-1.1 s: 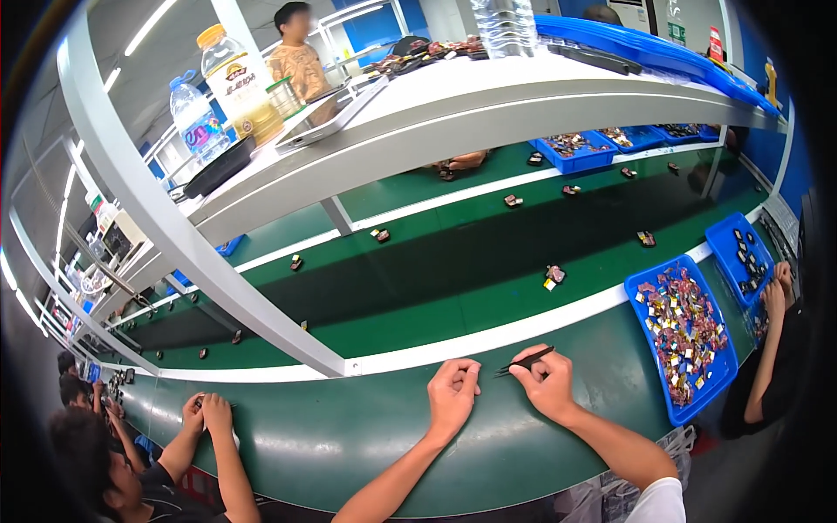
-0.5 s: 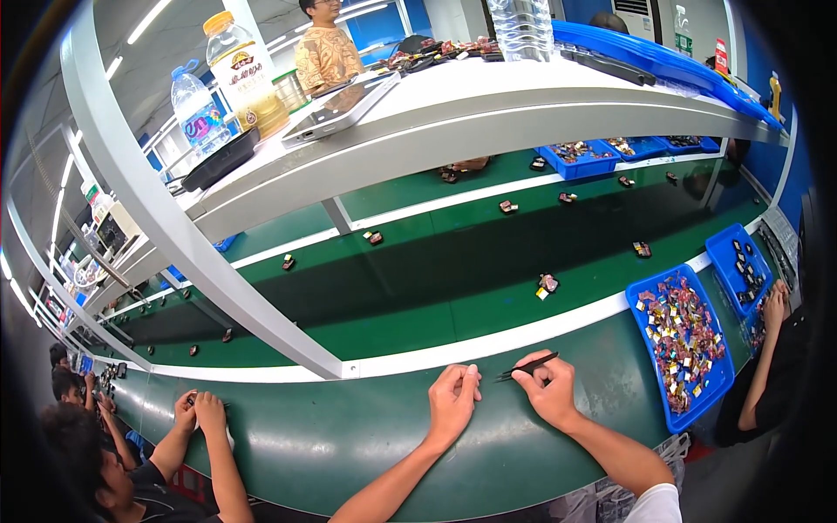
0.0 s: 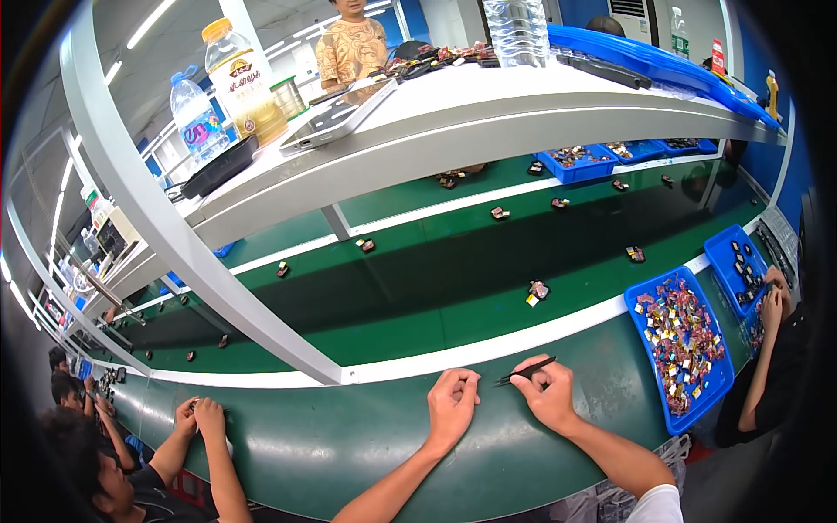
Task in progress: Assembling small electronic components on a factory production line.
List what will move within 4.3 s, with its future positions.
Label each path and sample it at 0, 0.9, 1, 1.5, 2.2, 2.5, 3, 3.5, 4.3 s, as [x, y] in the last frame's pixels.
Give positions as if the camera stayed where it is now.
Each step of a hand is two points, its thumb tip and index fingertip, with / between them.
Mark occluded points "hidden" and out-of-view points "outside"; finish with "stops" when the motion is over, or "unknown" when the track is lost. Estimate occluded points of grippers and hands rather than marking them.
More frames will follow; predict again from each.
black tweezers: [527, 370] [527, 369] [527, 369] [525, 370] [526, 371] [527, 368] [536, 364] [550, 346] [564, 328]
left hand: [474, 377]/[477, 380] [470, 374]/[474, 379] [468, 374]/[473, 380] [472, 375]/[474, 380] [470, 373]/[473, 377] [481, 376]/[478, 377] [488, 380]/[486, 378] [481, 363]/[486, 367] [528, 360]/[517, 370]
right hand: [515, 378]/[521, 371] [514, 377]/[521, 369] [514, 377]/[521, 370] [514, 378]/[521, 371] [513, 377]/[521, 371] [516, 377]/[523, 370] [523, 373]/[529, 367] [535, 349]/[542, 346] [555, 333]/[558, 324]

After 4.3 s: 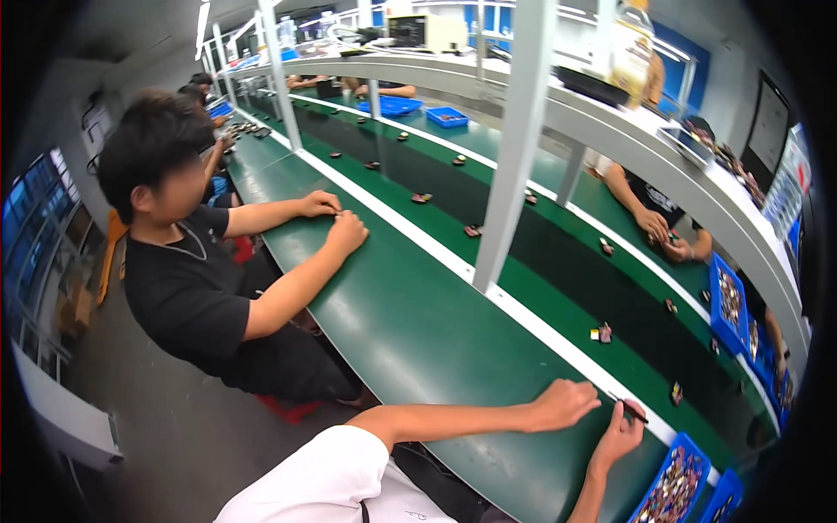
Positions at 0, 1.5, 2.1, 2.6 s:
black tweezers: [629, 408] [610, 419] stops
left hand: [596, 403]/[583, 402] [567, 456]/[569, 448] stops
right hand: [621, 405]/[628, 401] [600, 418]/[607, 416] stops

